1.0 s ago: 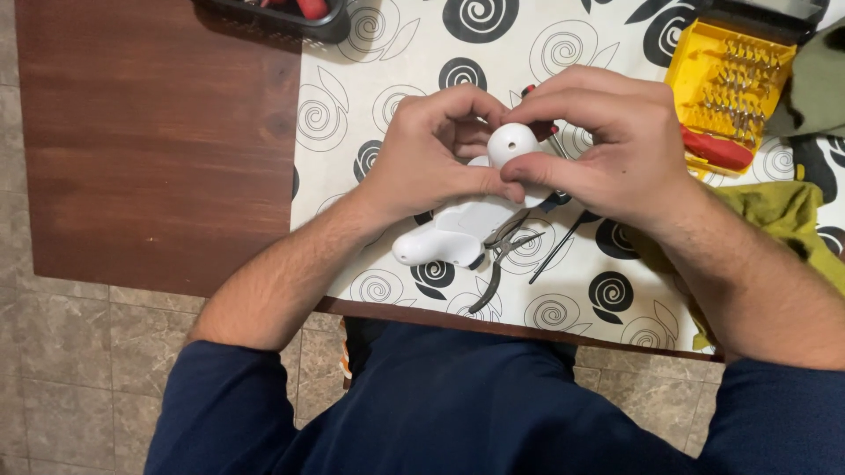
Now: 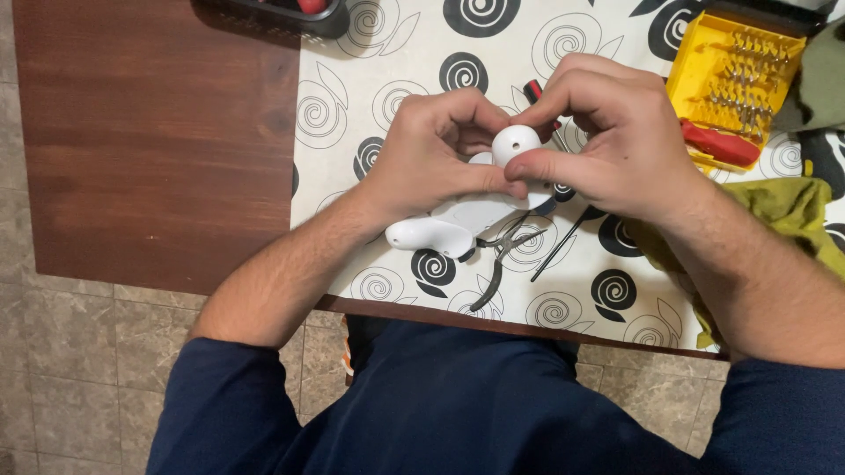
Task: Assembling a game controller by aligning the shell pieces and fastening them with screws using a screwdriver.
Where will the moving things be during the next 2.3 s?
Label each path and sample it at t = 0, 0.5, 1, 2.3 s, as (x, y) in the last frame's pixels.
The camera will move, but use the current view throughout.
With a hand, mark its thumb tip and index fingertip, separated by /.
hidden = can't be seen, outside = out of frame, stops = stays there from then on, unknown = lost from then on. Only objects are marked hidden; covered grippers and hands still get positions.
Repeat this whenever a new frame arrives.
white game controller: (475, 203) (473, 201) (467, 190) (480, 164)
left hand: (526, 196)/(511, 143) (524, 188)/(509, 146) (521, 177)/(494, 140) (485, 128)/(498, 104)
right hand: (502, 159)/(527, 124) (499, 166)/(521, 123) (503, 150)/(494, 106) (526, 109)/(534, 83)

